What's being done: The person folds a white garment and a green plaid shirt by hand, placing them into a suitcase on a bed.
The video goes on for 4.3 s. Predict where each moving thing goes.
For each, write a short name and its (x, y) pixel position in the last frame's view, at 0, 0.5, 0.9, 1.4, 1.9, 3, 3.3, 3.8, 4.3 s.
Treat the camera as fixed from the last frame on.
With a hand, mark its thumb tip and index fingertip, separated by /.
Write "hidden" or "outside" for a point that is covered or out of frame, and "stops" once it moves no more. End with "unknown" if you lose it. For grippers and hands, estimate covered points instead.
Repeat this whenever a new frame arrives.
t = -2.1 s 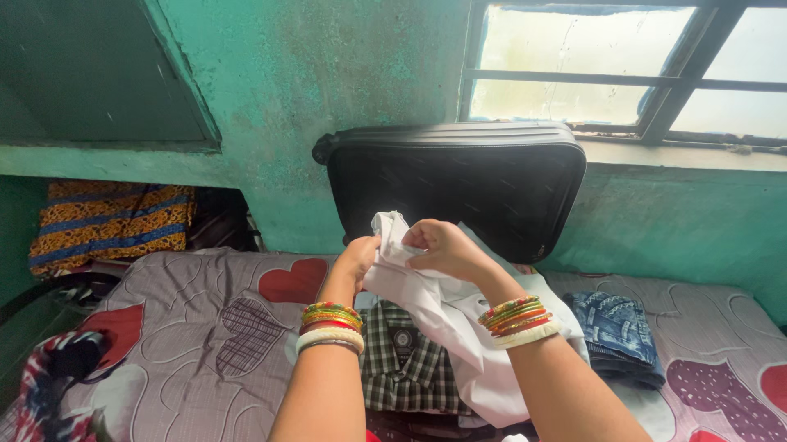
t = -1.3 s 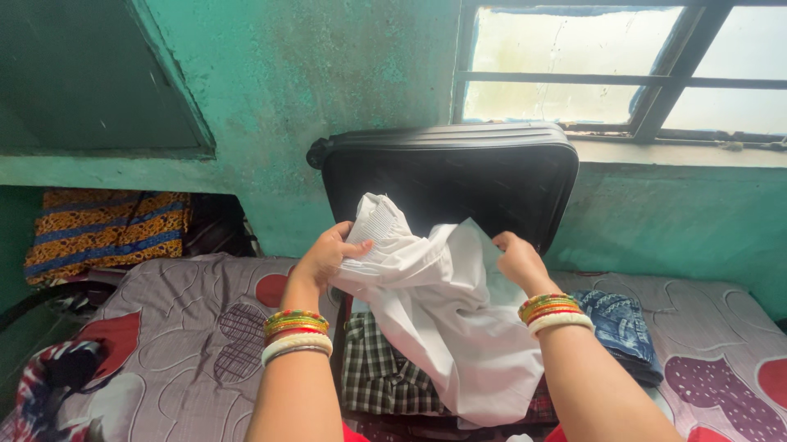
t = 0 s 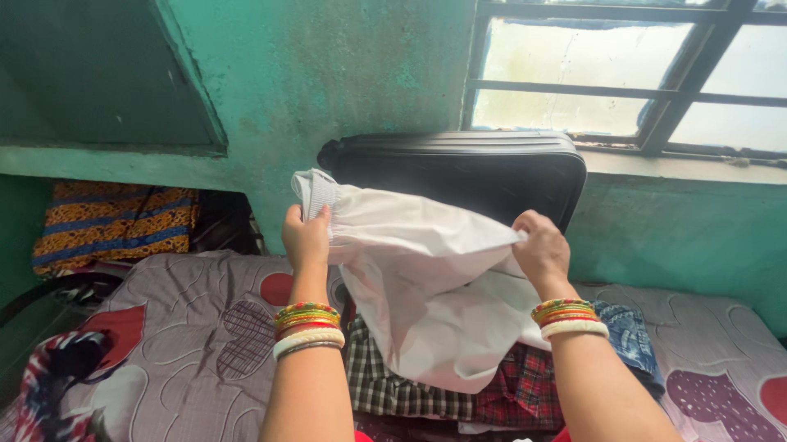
white trousers: (424, 276) (410, 302) (405, 295) (486, 199) (464, 187) (391, 279) (391, 258) (392, 290) (416, 236)
left hand: (325, 206)/(316, 212) (304, 208)/(294, 210) (296, 206)/(283, 209) (325, 173)/(320, 171) (311, 173)/(306, 173) (278, 191)/(268, 194) (269, 192)/(258, 193) (259, 192)/(247, 194) (250, 196)/(243, 195)
right hand: (517, 238)/(517, 227) (448, 369)/(427, 344) (452, 341)/(449, 325) (612, 175)/(611, 164) (589, 159)/(622, 152) (513, 269)/(516, 262) (529, 218)/(528, 215) (459, 340)/(466, 301) (567, 215)/(574, 212)

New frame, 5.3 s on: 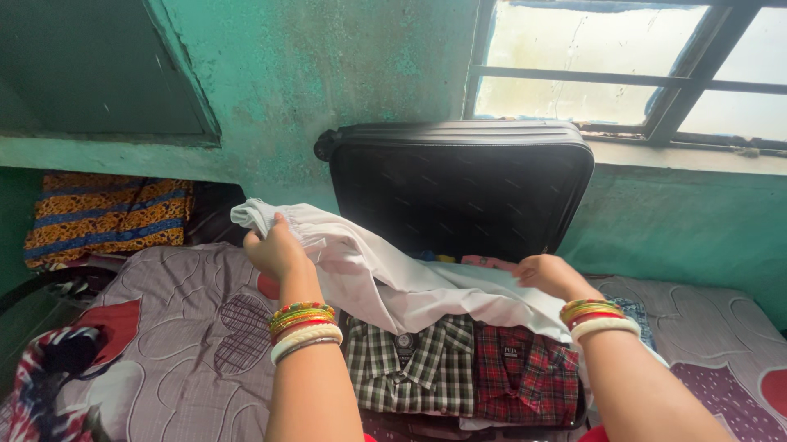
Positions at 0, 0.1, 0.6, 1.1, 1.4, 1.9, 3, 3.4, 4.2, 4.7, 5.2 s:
white trousers: (412, 285) (411, 285) (408, 289) (414, 277) (413, 257) (428, 299) (436, 297) (434, 299) (417, 239) (411, 284) (409, 276)
left hand: (275, 214)/(265, 217) (278, 214)/(268, 217) (280, 213)/(270, 215) (280, 208)/(271, 208) (292, 190)/(286, 190) (377, 194)/(372, 185) (403, 187)/(414, 177) (415, 192)/(407, 173) (291, 160)/(278, 142) (294, 171)/(281, 153) (267, 178)/(254, 162)
right hand: (521, 280)/(518, 272) (498, 291)/(497, 282) (457, 281)/(461, 284) (494, 255)/(484, 268) (506, 236)/(496, 243) (442, 247)/(447, 214) (415, 213)/(432, 175) (400, 253)/(406, 192) (502, 216)/(502, 206) (447, 371)/(428, 311) (465, 332)/(459, 308)

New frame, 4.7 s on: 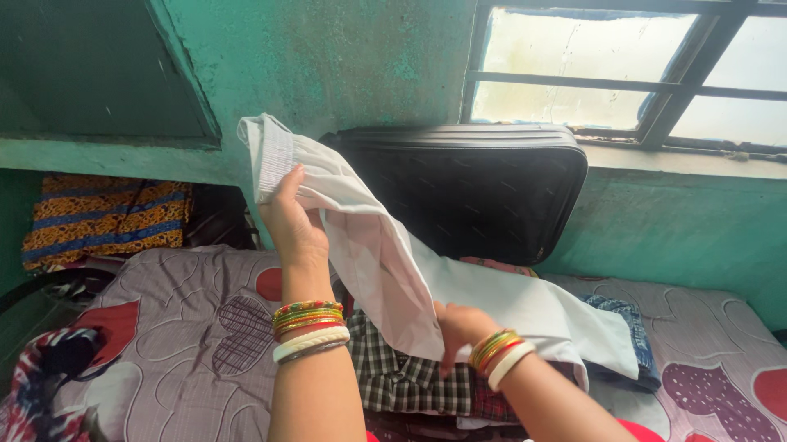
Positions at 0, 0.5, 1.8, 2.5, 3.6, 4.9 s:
white trousers: (412, 282) (409, 275) (387, 290) (387, 268) (460, 244) (436, 250)
left hand: (298, 170)/(285, 151) (272, 176)/(259, 160) (265, 195)/(238, 182) (358, 176)/(344, 152) (382, 184)/(391, 196) (388, 174)/(407, 173)
right hand: (446, 369)/(428, 310) (464, 332)/(458, 308) (459, 343)/(456, 331) (390, 284)/(405, 214) (525, 192)/(500, 176) (481, 205)/(465, 213)

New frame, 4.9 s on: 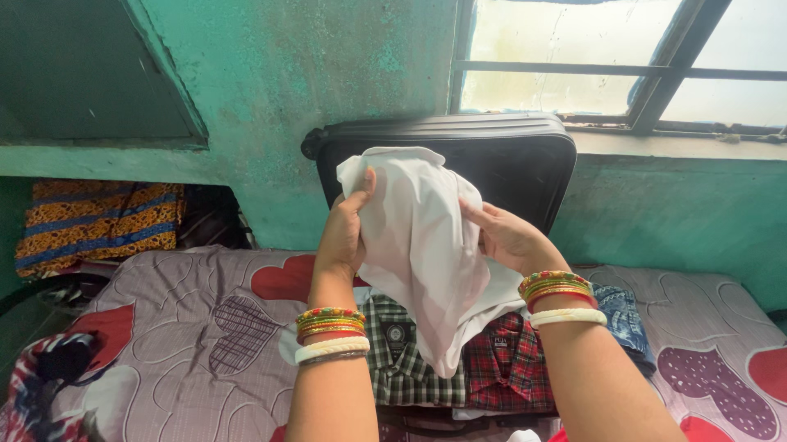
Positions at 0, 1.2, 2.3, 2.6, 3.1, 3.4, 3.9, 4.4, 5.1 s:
white trousers: (421, 246) (438, 238) (463, 226) (438, 222) (451, 189) (458, 150) (458, 239) (460, 244) (470, 249)
left hand: (367, 171)/(388, 169) (394, 231)/(369, 211) (408, 186)/(395, 159) (375, 174)/(362, 157) (348, 162)/(354, 155) (352, 212)/(407, 171) (389, 212)/(391, 198) (413, 231)/(404, 196) (418, 232)/(343, 177)
right hand: (465, 198)/(450, 207) (492, 197)/(497, 167) (548, 158)/(529, 138) (488, 232)/(472, 219) (520, 154)/(499, 148) (550, 117)/(517, 109) (510, 168)/(498, 171) (510, 172)/(511, 174) (519, 171)/(516, 168)

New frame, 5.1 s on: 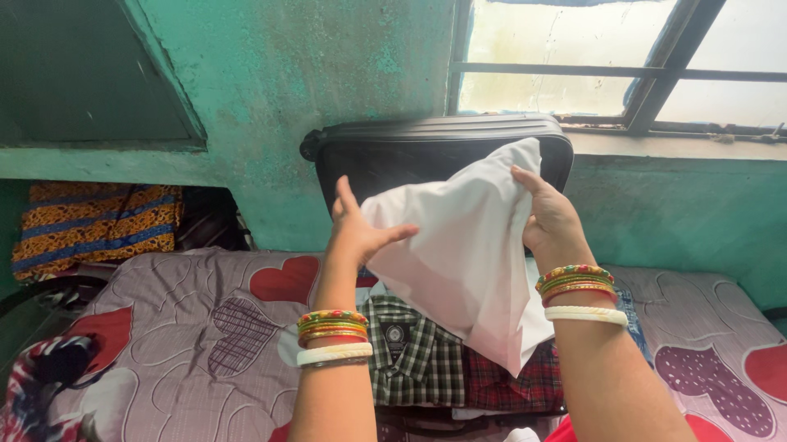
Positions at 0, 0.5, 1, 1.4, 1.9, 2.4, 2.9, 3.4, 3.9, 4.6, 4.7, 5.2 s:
white trousers: (465, 248) (447, 270) (436, 263) (435, 251) (440, 256) (434, 257) (434, 264) (437, 265) (437, 254) (472, 156) (465, 174) (461, 223)
left hand: (413, 232)/(338, 177) (412, 231)/(421, 193) (393, 222)/(397, 187) (415, 214)/(408, 186) (407, 220)/(406, 192) (410, 226)/(412, 196) (440, 221)/(429, 193) (429, 215)/(421, 204) (429, 207)/(409, 187) (426, 195)/(420, 184) (426, 187)/(419, 180) (426, 233)/(413, 206)
right hand: (513, 170)/(510, 167) (461, 196)/(454, 187) (435, 265)/(457, 186) (467, 209)/(457, 177) (487, 230)/(470, 178) (453, 228)/(448, 196) (449, 216)/(446, 193) (482, 191)/(479, 167) (453, 213)/(465, 195) (551, 124)/(554, 106) (537, 133)/(534, 117) (518, 170)/(507, 162)

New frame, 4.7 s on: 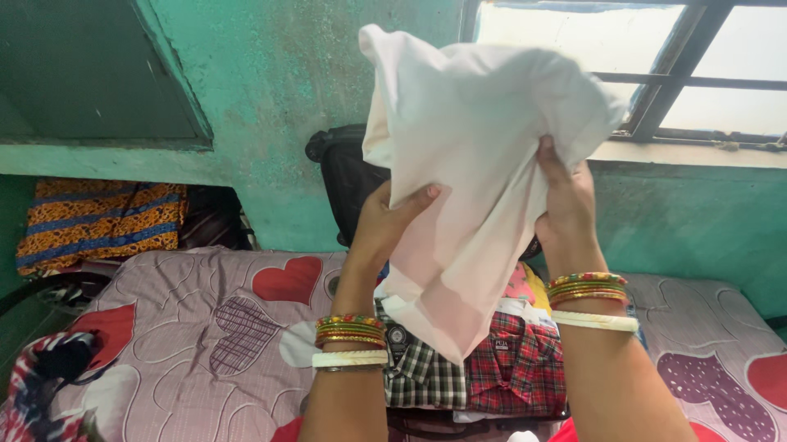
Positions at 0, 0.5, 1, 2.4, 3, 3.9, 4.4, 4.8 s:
white trousers: (473, 178) (468, 227) (468, 235) (429, 238) (425, 229) (430, 232) (457, 221) (454, 228)
left hand: (435, 190)/(427, 184) (433, 236)/(420, 209) (417, 219)/(349, 176) (361, 174)/(368, 181) (360, 178)/(363, 191) (348, 169)/(372, 181) (427, 213)/(353, 150) (395, 178)/(354, 167)
right hand: (546, 138)/(543, 123) (526, 175)/(514, 167) (528, 174)/(518, 168) (492, 194)/(493, 197) (507, 177)/(500, 179) (484, 212)/(490, 172) (535, 162)/(527, 150) (508, 172)/(508, 147)

